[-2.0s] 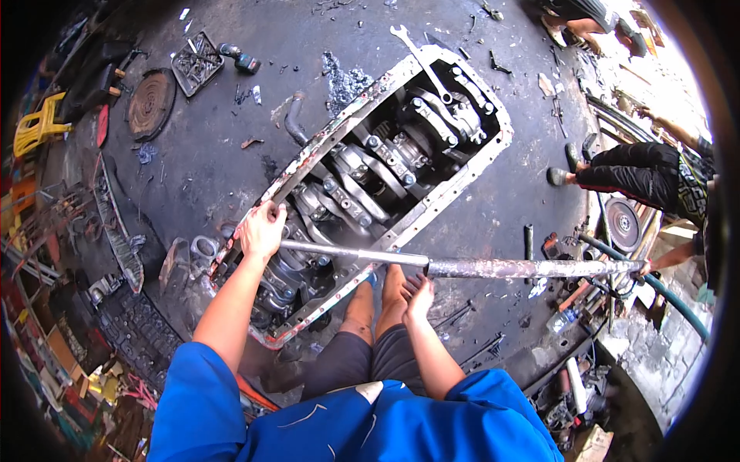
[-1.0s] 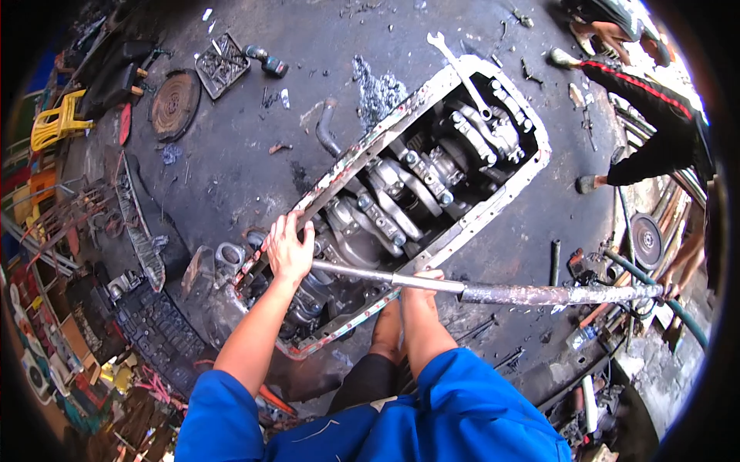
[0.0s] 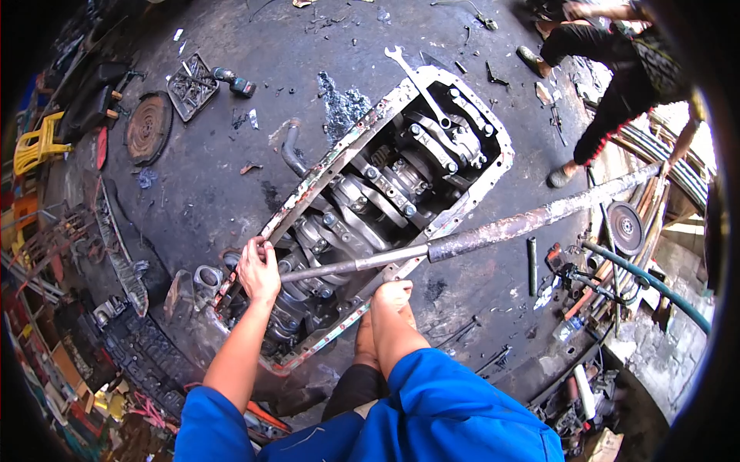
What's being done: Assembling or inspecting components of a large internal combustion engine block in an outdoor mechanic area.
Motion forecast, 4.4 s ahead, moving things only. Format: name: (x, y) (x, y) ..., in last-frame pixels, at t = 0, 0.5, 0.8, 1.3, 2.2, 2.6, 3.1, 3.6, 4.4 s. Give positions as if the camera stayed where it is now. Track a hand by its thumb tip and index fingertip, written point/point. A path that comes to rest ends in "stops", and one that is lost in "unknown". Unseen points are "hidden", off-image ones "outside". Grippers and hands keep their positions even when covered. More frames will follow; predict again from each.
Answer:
steel breaker bar with socket: (353, 266) (351, 266) (350, 266) (343, 235) (325, 209) (296, 198) (262, 199) (257, 201) (261, 259)
long rusty metal pipe: (553, 213) (550, 211) (549, 206) (517, 115) (447, 53) (360, 37) (256, 21) (203, 30) (215, 80)
left hand: (267, 244)/(262, 242) (265, 245)/(261, 243) (264, 246)/(259, 244) (256, 247)/(260, 252) (266, 248)/(261, 245) (246, 249)/(259, 253) (277, 258)/(270, 266) (294, 269)/(296, 267) (295, 349)/(296, 340)
right hand: (411, 282)/(401, 285) (411, 282)/(399, 283) (409, 283)/(398, 284) (413, 280)/(403, 281) (414, 281)/(403, 279) (411, 280)/(401, 279) (407, 280)/(398, 282) (417, 277)/(408, 278) (424, 272)/(424, 273)

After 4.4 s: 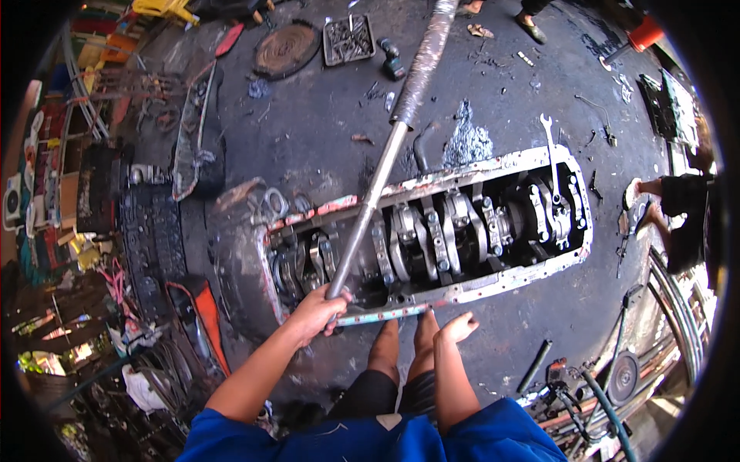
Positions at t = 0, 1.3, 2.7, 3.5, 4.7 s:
steel breaker bar with socket: (368, 210) (406, 352) (386, 348) (387, 356) (386, 347)
long rusty metal pipe: (430, 49) (626, 283) (535, 429) (520, 429) (522, 407)
left hand: (344, 306)/(349, 299) (286, 372)/(293, 356) (318, 309)/(324, 301) (329, 321)/(333, 301) (333, 282)/(325, 282)
right hand: (469, 310)/(466, 312) (583, 302)/(575, 289) (500, 396)/(489, 395) (488, 396)/(474, 391) (440, 398)/(444, 392)

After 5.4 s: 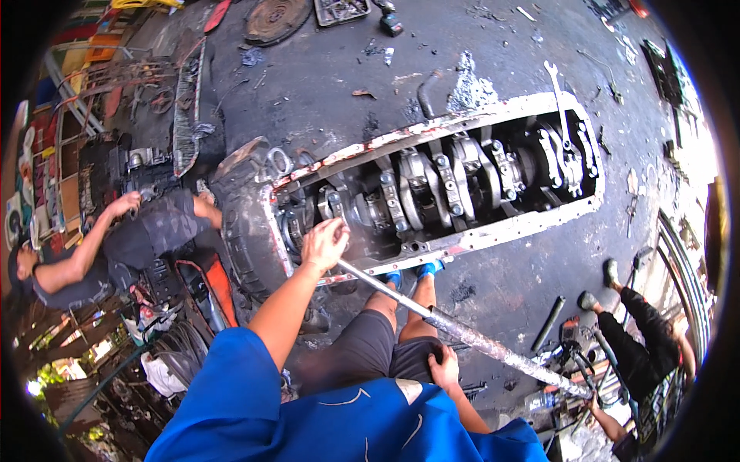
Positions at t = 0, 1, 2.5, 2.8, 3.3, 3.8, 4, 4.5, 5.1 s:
steel breaker bar with socket: (384, 289) (382, 279) (383, 275) (386, 265) (387, 260) (400, 263) (396, 252) (392, 229) (381, 206)
long rusty metal pipe: (509, 358) (484, 346) (522, 335) (546, 296) (552, 280) (556, 266) (555, 216) (528, 134) (461, 60)
left hand: (347, 230)/(341, 226) (353, 228)/(347, 226) (341, 224)/(337, 225) (337, 224)/(333, 225) (333, 223)/(329, 227) (333, 226)/(332, 228) (325, 229)/(326, 231) (328, 230)/(326, 234) (340, 229)/(339, 229)
right hand: (431, 356)/(438, 348) (417, 354)/(432, 341) (414, 358)/(426, 348) (411, 357)/(424, 346) (421, 351)/(430, 339) (340, 271)/(334, 230) (335, 262)/(327, 226) (321, 230)/(317, 210) (317, 234)/(314, 214)

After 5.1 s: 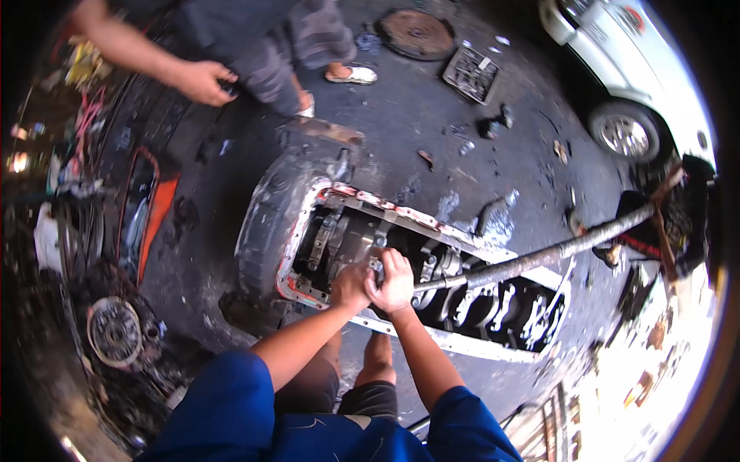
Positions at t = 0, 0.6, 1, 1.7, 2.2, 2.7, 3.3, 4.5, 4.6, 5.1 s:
steel breaker bar with socket: (434, 285) (427, 260) (405, 234) (363, 227) (369, 234) (369, 248) (365, 297) (342, 347) (346, 349) (318, 345)
long rusty metal pipe: (569, 247) (574, 158) (515, 88) (381, 40) (438, 66) (475, 87) (438, 125) (645, 215) (644, 222) (618, 251)
left hand: (375, 273)/(369, 270) (370, 276)/(364, 276) (365, 275)/(351, 266) (355, 266)/(354, 274) (371, 280)/(365, 284) (369, 295)/(370, 294) (352, 345)/(353, 344) outside/(253, 446) outside/(252, 455) (144, 403)/(134, 364)
right hand: (369, 272)/(378, 252) (359, 274)/(363, 253) (343, 274)/(344, 256) (447, 368)/(451, 359) (435, 372)/(436, 365) (433, 388)/(433, 384) (415, 235)/(418, 226) (483, 231)/(481, 235) (500, 224)/(497, 228) (532, 252)/(538, 259)

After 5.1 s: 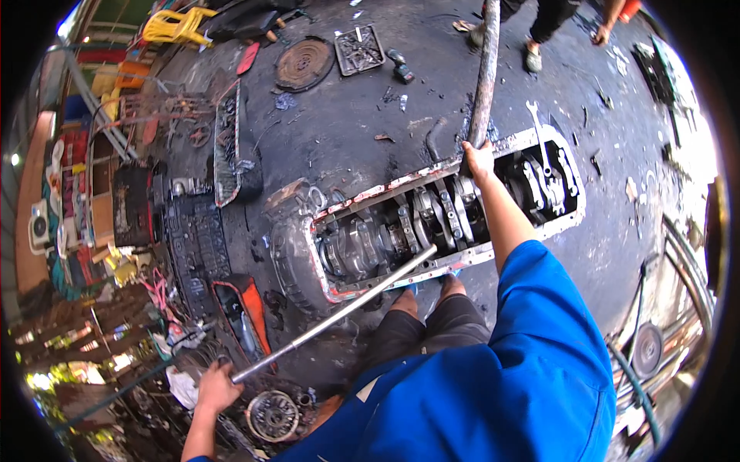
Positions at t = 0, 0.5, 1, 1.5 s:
steel breaker bar with socket: (335, 316) (344, 314) (389, 310) (420, 288)
long rusty metal pipe: (487, 75) (467, 120) (467, 120) hidden
left hand: (240, 388)/(231, 371) (232, 296)/(237, 276) (331, 243)/(342, 238) (346, 240)/(354, 232)
right hand: (463, 142)/(482, 140) (404, 329)/(410, 322) (416, 355)/(426, 354) (458, 325)/(465, 322)

